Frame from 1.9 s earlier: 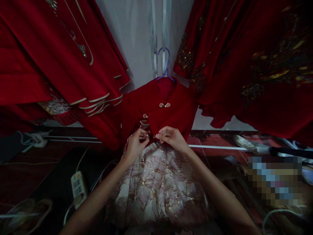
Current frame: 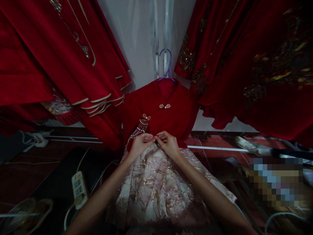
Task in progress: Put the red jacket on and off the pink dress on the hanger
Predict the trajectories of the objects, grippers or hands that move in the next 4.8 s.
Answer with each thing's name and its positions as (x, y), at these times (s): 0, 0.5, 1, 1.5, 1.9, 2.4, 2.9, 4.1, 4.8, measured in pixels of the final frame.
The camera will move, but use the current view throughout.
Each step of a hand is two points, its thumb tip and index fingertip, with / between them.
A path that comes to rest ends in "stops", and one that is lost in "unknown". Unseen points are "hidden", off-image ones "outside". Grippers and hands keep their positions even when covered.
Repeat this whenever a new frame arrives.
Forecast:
left hand: (154, 141)/(153, 137) (152, 141)/(152, 137) (153, 141)/(153, 137) (154, 140)/(152, 139) (155, 141)/(153, 140) (147, 119)/(149, 120) (148, 117)/(149, 117) (168, 107)/(166, 104) (165, 103)/(167, 102)
right hand: (157, 138)/(157, 136) (158, 139)/(157, 136) (161, 136)/(161, 133) (157, 140)/(158, 138) (156, 141)/(158, 138) (168, 139)/(164, 136) (164, 140)/(161, 137) (164, 141)/(162, 138) (163, 137)/(162, 135)

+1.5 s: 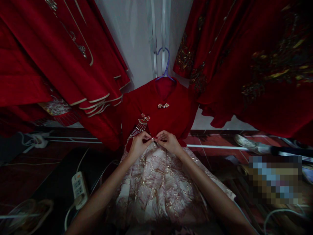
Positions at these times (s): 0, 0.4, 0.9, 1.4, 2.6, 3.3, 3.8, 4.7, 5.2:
red jacket with flower clasps: (159, 112) (159, 113) (160, 113) (159, 113) (163, 117) (164, 116) (164, 95) (132, 123) (132, 123)
pink brocade dress: (159, 181) (159, 181) (159, 181) (159, 181) (159, 181) (159, 181) (159, 181) (162, 161) (161, 161)
left hand: (153, 139)/(151, 139) (154, 140)/(152, 139) (146, 119)/(148, 119) (147, 117)/(148, 117) (166, 106)/(165, 103) (164, 102)/(166, 101) (131, 94)/(129, 79) (134, 100)/(135, 92) (129, 102)/(128, 104)
right hand: (156, 140)/(157, 137) (155, 140)/(157, 138) (167, 138)/(163, 135) (163, 140)/(160, 136) (163, 141)/(161, 137) (161, 137)/(161, 134) (170, 100)/(183, 97) (195, 89)/(194, 97) (205, 101)/(206, 103)

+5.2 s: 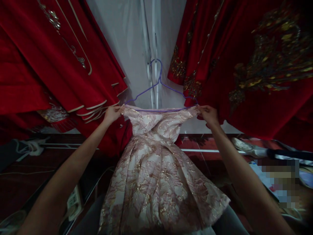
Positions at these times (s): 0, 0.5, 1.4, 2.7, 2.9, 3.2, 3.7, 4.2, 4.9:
left hand: (125, 108)/(125, 110) (162, 117)/(163, 117) (157, 124)/(159, 122) (157, 124)/(158, 122) (157, 124)/(158, 123) (159, 125)/(160, 123) (127, 108)/(127, 109) (121, 112)/(122, 116) (134, 101)/(136, 102)
right hand: (197, 107)/(198, 108) (184, 120)/(184, 121) (203, 116)/(204, 115) (206, 112)/(205, 111) (207, 114)/(206, 113) (200, 103)/(198, 103) (186, 96)/(189, 100) stops

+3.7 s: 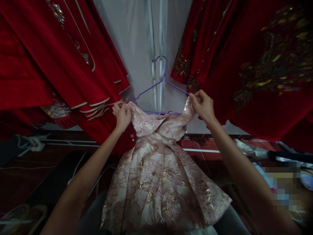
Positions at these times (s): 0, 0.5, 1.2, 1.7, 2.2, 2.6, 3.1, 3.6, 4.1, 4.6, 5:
red jacket with flower clasps: (129, 138) (129, 138) (129, 138) (127, 141) (126, 142) (124, 129) (138, 120) (136, 119) (137, 118) (145, 107) (157, 101)
left hand: (130, 106)/(130, 107) (124, 110)/(124, 114) (138, 99)/(139, 100) (136, 133)/(139, 128) (133, 135)/(137, 128) (126, 115)/(124, 117) (151, 90)/(148, 93) (149, 98)/(149, 101) (145, 99)/(145, 102) (146, 96)/(141, 100) (141, 97)/(137, 101)
right hand: (191, 95)/(193, 99) (192, 94)/(194, 98) (191, 95)/(193, 99) (189, 94)/(191, 100) (190, 93)/(192, 100) (191, 91)/(193, 100) (192, 91)/(194, 99) (177, 95)/(184, 95) (163, 114)/(168, 116) (167, 101)/(172, 99) (194, 89)/(191, 83)

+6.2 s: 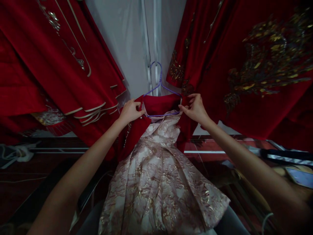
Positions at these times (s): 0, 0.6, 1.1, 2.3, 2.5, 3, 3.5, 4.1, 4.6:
red jacket with flower clasps: (157, 106) (157, 107) (156, 122) (155, 118) (155, 117) (155, 118) (156, 123) (158, 121) (159, 124)
left hand: (143, 111)/(139, 112) (140, 109)/(137, 107) (151, 122)/(151, 115) (155, 124)/(156, 123) (157, 122)/(156, 123) (155, 123)/(155, 122) (155, 127)/(155, 126) (161, 134)/(161, 126) (157, 132)/(158, 125)
right hand: (181, 106)/(189, 97) (192, 101)/(189, 103) (156, 117)/(157, 114) (158, 119)/(160, 117) (158, 119)/(158, 117) (155, 121)/(156, 117) (156, 123)/(157, 119) (162, 125)/(164, 115) (158, 153)/(164, 134)

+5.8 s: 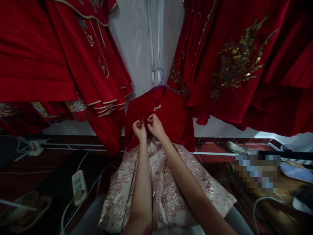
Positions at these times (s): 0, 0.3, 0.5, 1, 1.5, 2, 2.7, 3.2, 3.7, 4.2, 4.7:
left hand: (142, 123)/(139, 120) (144, 124)/(142, 120) (144, 123)/(143, 119) (145, 122)/(143, 118) (145, 123)/(143, 118) (145, 120)/(144, 119) (146, 120)/(144, 117) (145, 120)/(144, 118) (144, 120)/(144, 118) (143, 120)/(143, 119) (142, 138)/(137, 131)
right hand: (150, 124)/(150, 119) (149, 126)/(147, 120) (148, 121)/(148, 120) (147, 120)/(148, 118) (147, 120)/(147, 118) (148, 120)/(146, 118) (148, 119)/(146, 118) (148, 119)/(146, 118) (147, 119)/(145, 118) (147, 119)/(145, 118) (154, 132)/(153, 130)

